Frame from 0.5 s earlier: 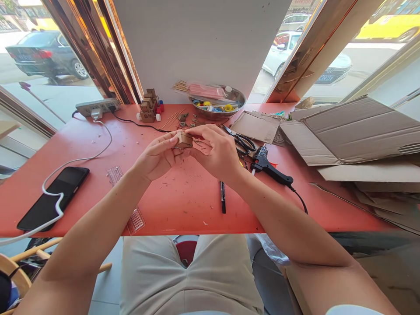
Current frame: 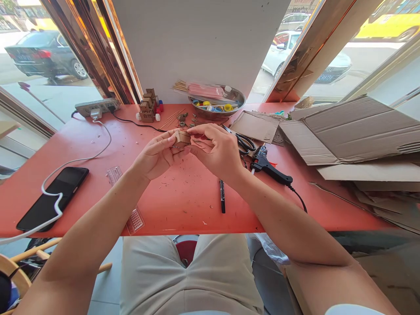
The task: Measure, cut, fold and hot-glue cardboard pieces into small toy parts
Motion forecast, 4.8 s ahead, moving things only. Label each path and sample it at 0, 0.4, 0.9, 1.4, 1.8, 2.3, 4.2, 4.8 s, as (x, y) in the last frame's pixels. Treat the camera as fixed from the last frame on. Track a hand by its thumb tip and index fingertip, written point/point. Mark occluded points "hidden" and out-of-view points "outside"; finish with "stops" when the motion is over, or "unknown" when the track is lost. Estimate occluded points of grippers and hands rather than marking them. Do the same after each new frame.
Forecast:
small folded cardboard box: (182, 138) (182, 138) (182, 138) (185, 136) (187, 137) (187, 137) (168, 125) (168, 127)
black-handled scissors: (242, 142) (242, 142) (242, 142) (242, 142) (242, 142) (242, 142) hidden (184, 149)
left hand: (180, 135)/(179, 131) (181, 136)/(180, 132) (178, 135)/(180, 133) (179, 132)/(183, 137) (185, 140)/(180, 138) (185, 140)/(179, 139) (168, 123)/(166, 124) (170, 123)/(166, 124)

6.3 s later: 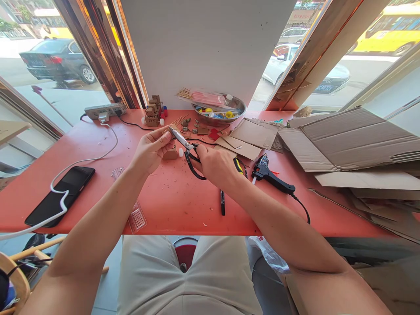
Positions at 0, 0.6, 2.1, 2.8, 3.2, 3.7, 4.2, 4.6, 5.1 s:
small folded cardboard box: (173, 132) (176, 136) (178, 139) (188, 150) (188, 153) (168, 146) stops
black-handled scissors: (189, 151) (219, 134) (232, 138) (232, 145) stops
left hand: (175, 132)/(171, 128) (182, 143)/(176, 126) (185, 149)/(173, 133) (192, 160)/(189, 142) (187, 154)/(184, 145) (163, 150)/(166, 137) (167, 153)/(170, 137) (166, 152)/(169, 136) (165, 152)/(165, 136)
right hand: (186, 154)/(196, 155) (207, 137)/(211, 139) (229, 141)/(230, 141) (182, 155)/(188, 146) (180, 159)/(189, 144) (183, 161)/(186, 151) (179, 159)/(179, 151) (168, 149)/(167, 144) (168, 150)/(166, 145)

